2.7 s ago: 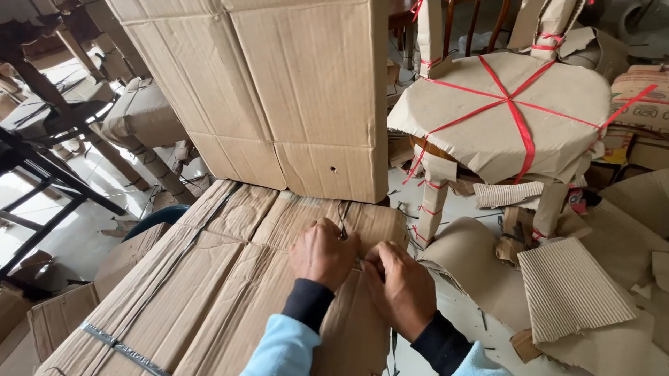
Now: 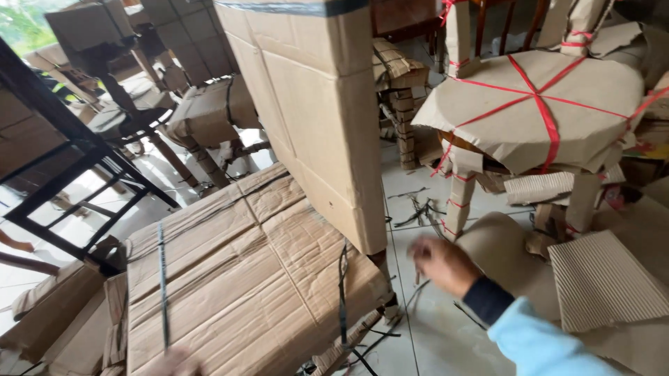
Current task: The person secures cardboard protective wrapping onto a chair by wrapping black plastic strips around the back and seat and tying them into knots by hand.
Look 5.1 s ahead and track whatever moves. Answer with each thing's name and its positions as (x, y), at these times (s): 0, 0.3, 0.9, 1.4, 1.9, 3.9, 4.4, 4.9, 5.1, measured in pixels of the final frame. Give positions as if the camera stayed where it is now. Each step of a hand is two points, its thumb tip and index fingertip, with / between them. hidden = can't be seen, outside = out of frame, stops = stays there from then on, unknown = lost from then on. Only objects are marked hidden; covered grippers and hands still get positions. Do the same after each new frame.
cardboard-wrapped chair with square seat: hidden hidden (276, 259) (274, 253) (275, 256) (283, 258) (294, 244) (296, 240) (301, 231)
black plastic strip: (343, 282) (341, 284) (355, 290) (370, 291) (367, 290) (384, 287) (411, 283) (410, 279) (421, 249)
right hand: (414, 257)/(410, 261) (405, 239)/(383, 221) (411, 270)/(410, 278) (426, 308)/(431, 312) (442, 311)/(452, 330) (379, 262)/(370, 261) (409, 268)/(405, 271) (417, 259)/(413, 260) (430, 251)/(424, 258)

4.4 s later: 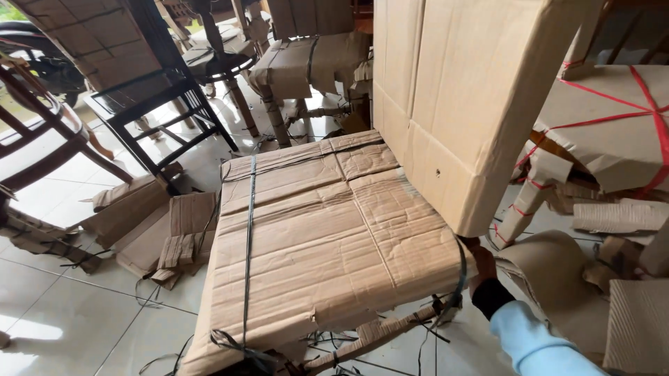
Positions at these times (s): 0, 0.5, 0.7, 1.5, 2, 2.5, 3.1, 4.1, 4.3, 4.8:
cardboard-wrapped chair with square seat: (353, 204) (365, 197) (368, 191) (354, 165) (354, 164) (353, 163) (357, 162) (361, 163) (363, 162) (368, 161)
black plastic strip: (462, 266) (467, 261) (479, 239) (453, 188) (455, 186) (450, 188) (447, 202) (360, 244) (348, 252) (343, 243)
right hand: (464, 253)/(459, 254) (480, 243)/(474, 243) (489, 242)/(480, 249) (477, 207)/(441, 216) (439, 231)/(443, 221) (443, 238)/(439, 224) (446, 236)/(447, 226) (447, 241)/(448, 221) (443, 235)/(445, 222) (451, 236)/(450, 224)

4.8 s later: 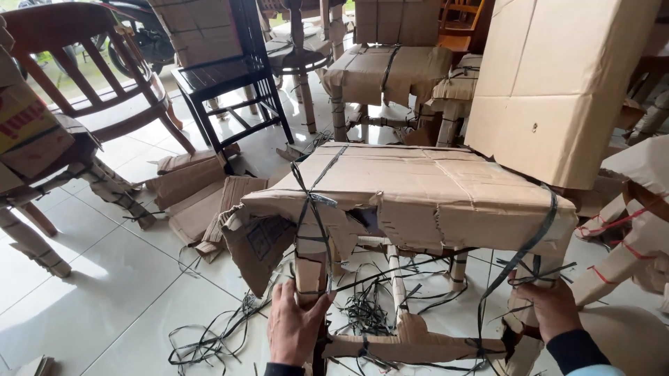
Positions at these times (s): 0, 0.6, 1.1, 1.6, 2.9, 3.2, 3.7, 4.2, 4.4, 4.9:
cardboard-wrapped chair with square seat: (439, 186) (442, 187) (442, 187) (440, 187) (443, 186) (448, 183) (449, 193) (452, 205) (448, 207) (446, 219)
black plastic strip: (402, 267) (402, 268) (409, 265) (448, 279) (438, 275) (448, 264) (453, 281) (458, 299) (449, 300) (565, 288)
left hand: (330, 294)/(304, 295) (330, 298)/(311, 287) (330, 301)/(311, 287) (337, 296)/(315, 281) (335, 298)/(323, 300) (347, 296)/(328, 293) (334, 321)/(325, 321) (329, 339)/(323, 343) (322, 340)/(318, 340) (319, 350)/(317, 343)
right hand: (516, 286)/(517, 273) (543, 282)/(571, 259) (377, 302)/(370, 267) (357, 300)/(353, 320) (371, 345)/(360, 317) (561, 280)/(580, 270) (533, 276)/(535, 281) (527, 290)/(540, 281) (527, 295)/(540, 286) (518, 314)/(540, 303)

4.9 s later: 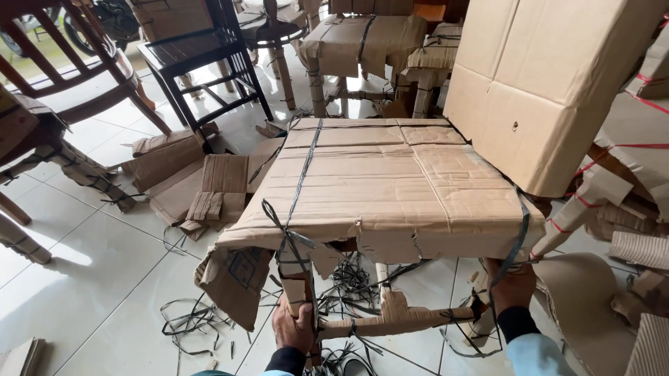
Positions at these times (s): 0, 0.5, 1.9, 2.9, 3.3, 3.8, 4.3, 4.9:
cardboard-wrapped chair with square seat: (418, 178) (422, 181) (429, 211) (425, 188) stops
black plastic strip: (521, 230) (523, 241) (539, 296) (434, 242) (386, 230) (379, 231) (371, 228) (378, 229)
left hand: (305, 302)/(303, 299) (310, 302)/(311, 300) (288, 346)/(309, 335) (268, 240)/(273, 250) (301, 238)/(303, 251) (279, 238)/(291, 248) (271, 263)/(298, 263) (277, 253)/(295, 255)
right hand: (481, 256)/(500, 246) (481, 262)/(486, 263) (534, 304)/(509, 312) (385, 262)/(371, 249) (312, 240)/(298, 224) (297, 243)/(309, 268) (297, 233)/(315, 267) (298, 233)/(316, 269)

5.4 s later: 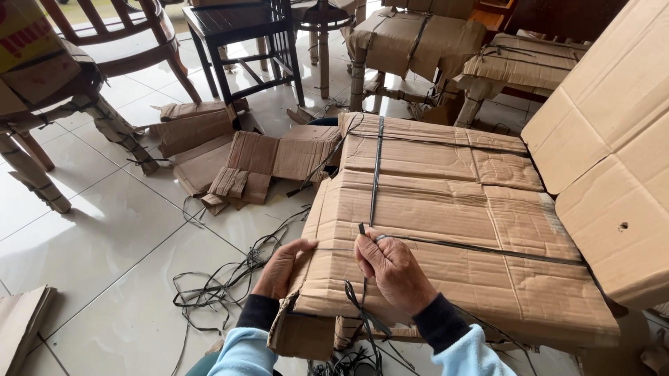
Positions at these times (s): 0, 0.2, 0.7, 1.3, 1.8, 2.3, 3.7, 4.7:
left hand: (316, 244)/(321, 242) (317, 222)/(329, 230) (322, 206)/(335, 211) (323, 211)/(330, 217) (321, 239)/(346, 250) (315, 255)/(334, 254) (303, 338)/(320, 332) unknown

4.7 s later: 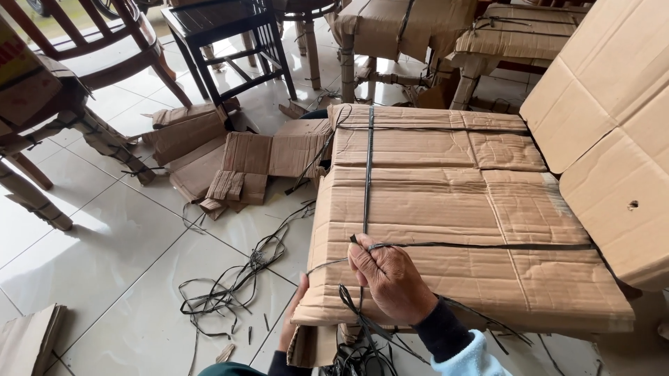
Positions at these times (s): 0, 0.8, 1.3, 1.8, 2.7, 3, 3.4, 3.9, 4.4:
black plastic strip: (444, 244) (447, 247) (456, 252) stops
right hand: (351, 247)/(361, 277) (360, 241)/(371, 278) (367, 240)/(378, 279) (367, 241)/(382, 280) (371, 242)/(386, 282) (371, 243)/(384, 282) (370, 242)/(383, 282) (369, 242)/(381, 281) (367, 243)/(376, 279)

